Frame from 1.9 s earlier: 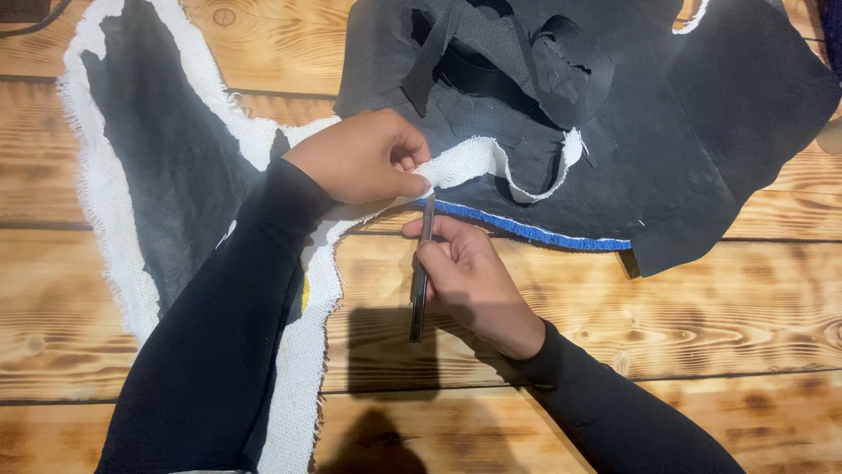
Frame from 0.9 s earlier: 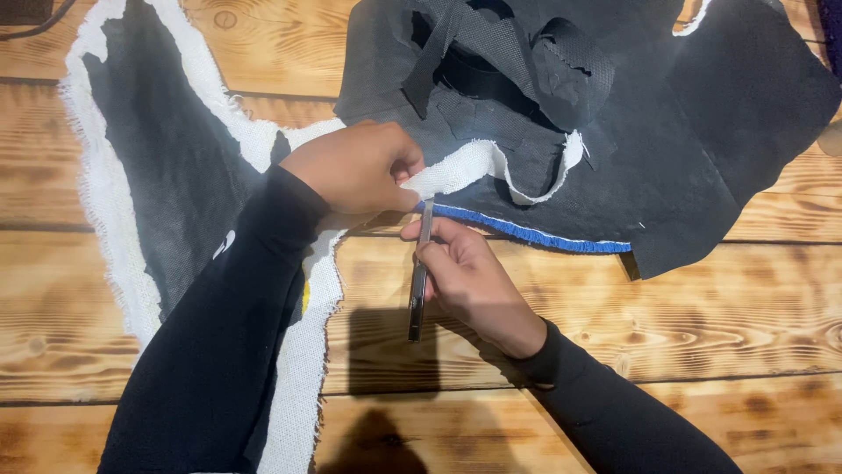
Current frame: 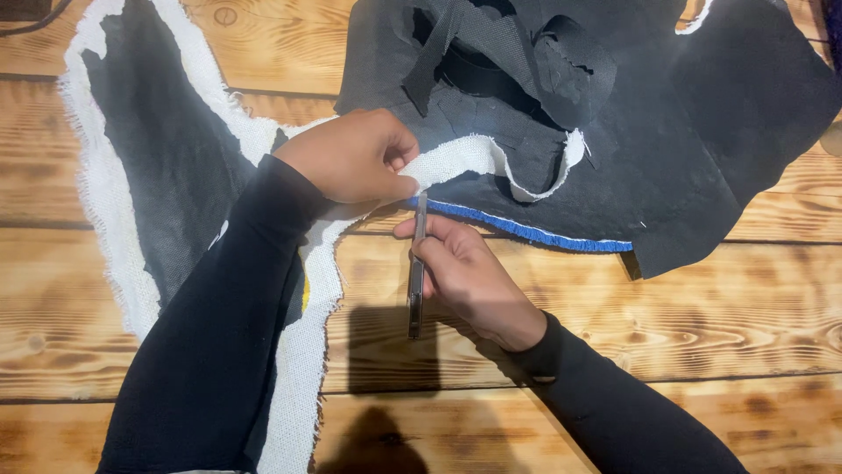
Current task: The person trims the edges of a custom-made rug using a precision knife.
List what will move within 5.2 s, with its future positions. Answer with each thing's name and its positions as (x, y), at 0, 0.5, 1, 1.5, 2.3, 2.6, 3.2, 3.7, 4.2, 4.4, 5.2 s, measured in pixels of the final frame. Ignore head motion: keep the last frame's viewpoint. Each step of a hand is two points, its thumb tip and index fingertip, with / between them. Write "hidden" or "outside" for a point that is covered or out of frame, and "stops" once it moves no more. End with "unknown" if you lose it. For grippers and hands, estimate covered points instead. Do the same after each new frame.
slim metal precision knife: (417, 266) (423, 266) (424, 261) (420, 267) (407, 269) (402, 270) (399, 270) (403, 273) (394, 273) stops
left hand: (413, 190)/(390, 172) (411, 188)/(384, 170) (409, 185)/(375, 168) (410, 186)/(384, 172) (397, 191)/(359, 171) (393, 190)/(353, 169) (392, 186)/(356, 168) (390, 205)/(376, 173) (396, 206)/(372, 182) (397, 199)/(382, 171) (391, 190)/(370, 176)
right hand: (418, 244)/(393, 237) (422, 240)/(397, 237) (422, 236)/(392, 230) (413, 245)/(387, 240) (403, 248)/(384, 244) (399, 252)/(381, 244) (397, 255)/(379, 243) (405, 255)/(386, 240) (393, 259)/(377, 244) (392, 256)/(377, 242) (392, 251)/(373, 239)

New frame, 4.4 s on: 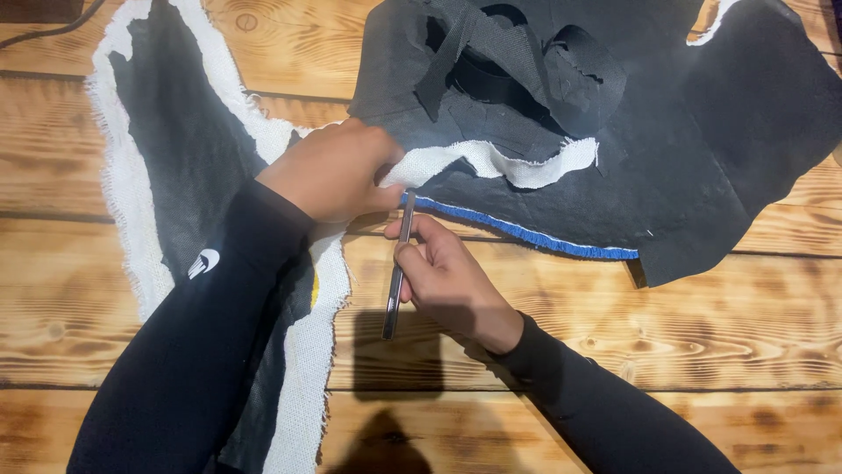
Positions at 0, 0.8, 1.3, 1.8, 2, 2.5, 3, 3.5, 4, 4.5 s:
slim metal precision knife: (399, 265) (399, 260) (392, 260) (401, 267) (390, 264) (385, 260) (384, 259) (386, 259) (383, 258) (381, 254)
left hand: (404, 193)/(390, 166) (399, 184)/(379, 171) (398, 181)/(361, 177) (381, 201)/(362, 187) (382, 194)/(369, 179) (381, 185)/(361, 177) (381, 183)/(355, 175) (381, 181)/(351, 174) (369, 191)/(343, 184) (370, 187)/(345, 175)
right hand: (398, 250)/(384, 236) (398, 244)/(380, 232) (390, 239)/(373, 230) (403, 251)/(383, 237) (391, 245)/(374, 233) (386, 241)/(368, 230) (383, 240)/(365, 232) (382, 242)/(363, 234) (382, 239)/(366, 239) (380, 231)/(361, 234)

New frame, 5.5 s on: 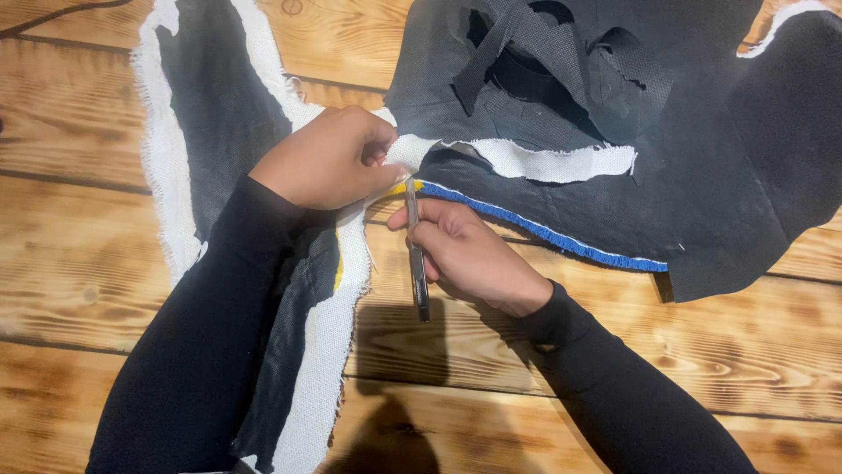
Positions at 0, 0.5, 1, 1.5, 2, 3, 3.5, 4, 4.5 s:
left hand: (405, 174)/(386, 147) (403, 174)/(377, 161) (393, 182)/(374, 174) (394, 180)/(372, 173) (396, 181)/(373, 171) (396, 181)/(371, 173) (391, 181)/(368, 174) stops
right hand: (411, 229)/(388, 229) (410, 227)/(385, 231) (429, 214)/(414, 240) (416, 223)/(413, 253) (410, 222)/(414, 254) (408, 220)/(414, 248) (407, 219)/(411, 248) (414, 211)/(410, 241) (418, 212)/(415, 240)

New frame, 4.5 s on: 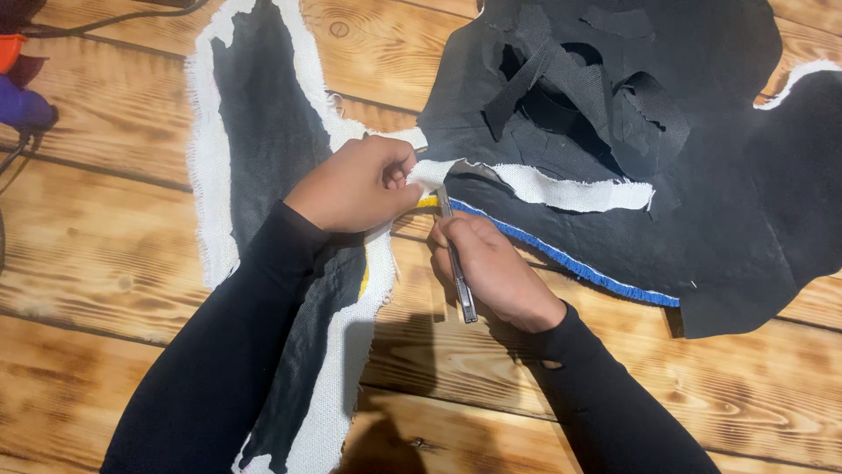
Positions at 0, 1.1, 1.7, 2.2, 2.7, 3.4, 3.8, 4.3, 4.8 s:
slim metal precision knife: (455, 255) (446, 261) (442, 258) (444, 262) (446, 261) (439, 256) (434, 259) (436, 264) (430, 260)
left hand: (422, 192)/(399, 183) (414, 188)/(398, 189) (415, 185)/(410, 184) (415, 181)/(413, 186) (415, 196)/(379, 193) (416, 188)/(381, 190) (417, 185)/(399, 187) (406, 201)/(373, 193) (405, 196)/(381, 190)
right hand: (448, 225)/(442, 252) (437, 235)/(434, 264) (434, 231)/(440, 265) (429, 234)/(439, 264) (433, 230)/(434, 258) (425, 225)/(429, 254) (419, 231)/(428, 261) (425, 232)/(429, 264) (420, 231)/(420, 259)

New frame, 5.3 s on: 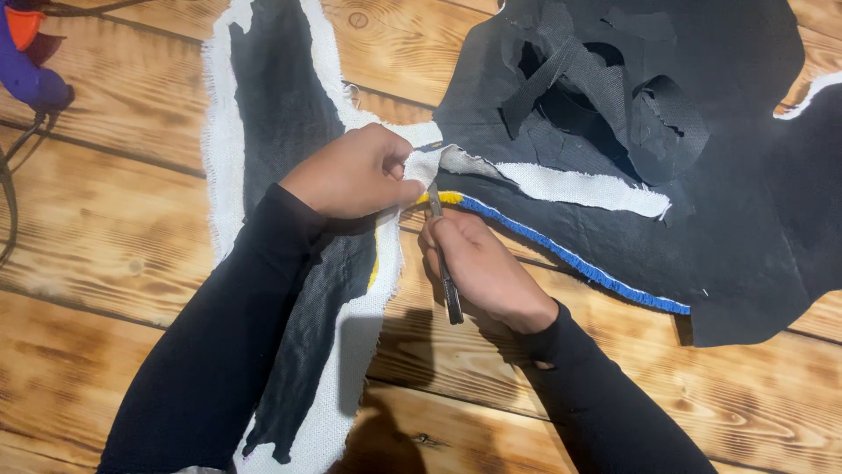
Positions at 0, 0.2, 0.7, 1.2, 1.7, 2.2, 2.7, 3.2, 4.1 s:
slim metal precision knife: (443, 255) (440, 255) (437, 257) (433, 256) (437, 259) (432, 264) (429, 258) (431, 268) (435, 267)
left hand: (418, 191)/(398, 185) (419, 191)/(409, 183) (420, 192)/(407, 189) (417, 188)/(406, 186) (412, 194)/(395, 188) (408, 202)/(393, 168) (408, 197)/(393, 177) (406, 195)/(382, 196) (417, 189)/(408, 183)
right hand: (434, 223)/(432, 252) (433, 223)/(432, 255) (430, 228)/(432, 257) (425, 228)/(430, 260) (429, 234)/(429, 263) (423, 234)/(425, 263) (421, 228)/(427, 263) (419, 241)/(429, 277) (422, 235)/(428, 268)

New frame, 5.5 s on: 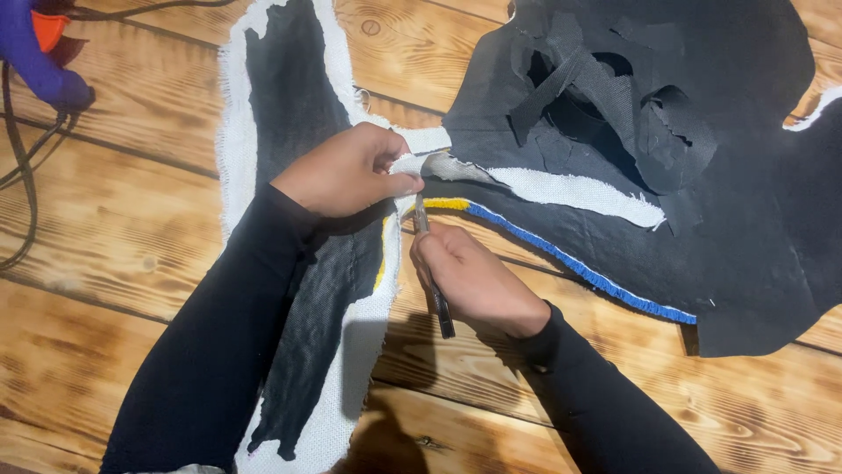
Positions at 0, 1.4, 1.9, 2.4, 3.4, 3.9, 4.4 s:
left hand: (420, 186)/(400, 183) (399, 201)/(368, 199) (397, 199)/(376, 195) (398, 198)/(371, 196) (394, 194)/(385, 193) (391, 196)/(375, 192) (389, 212)/(365, 199)
right hand: (420, 241)/(433, 274) (418, 239)/(422, 268) (412, 237)/(422, 273) (413, 235)/(418, 267) (407, 234)/(414, 260) (422, 240)/(433, 271) (418, 234)/(433, 266)

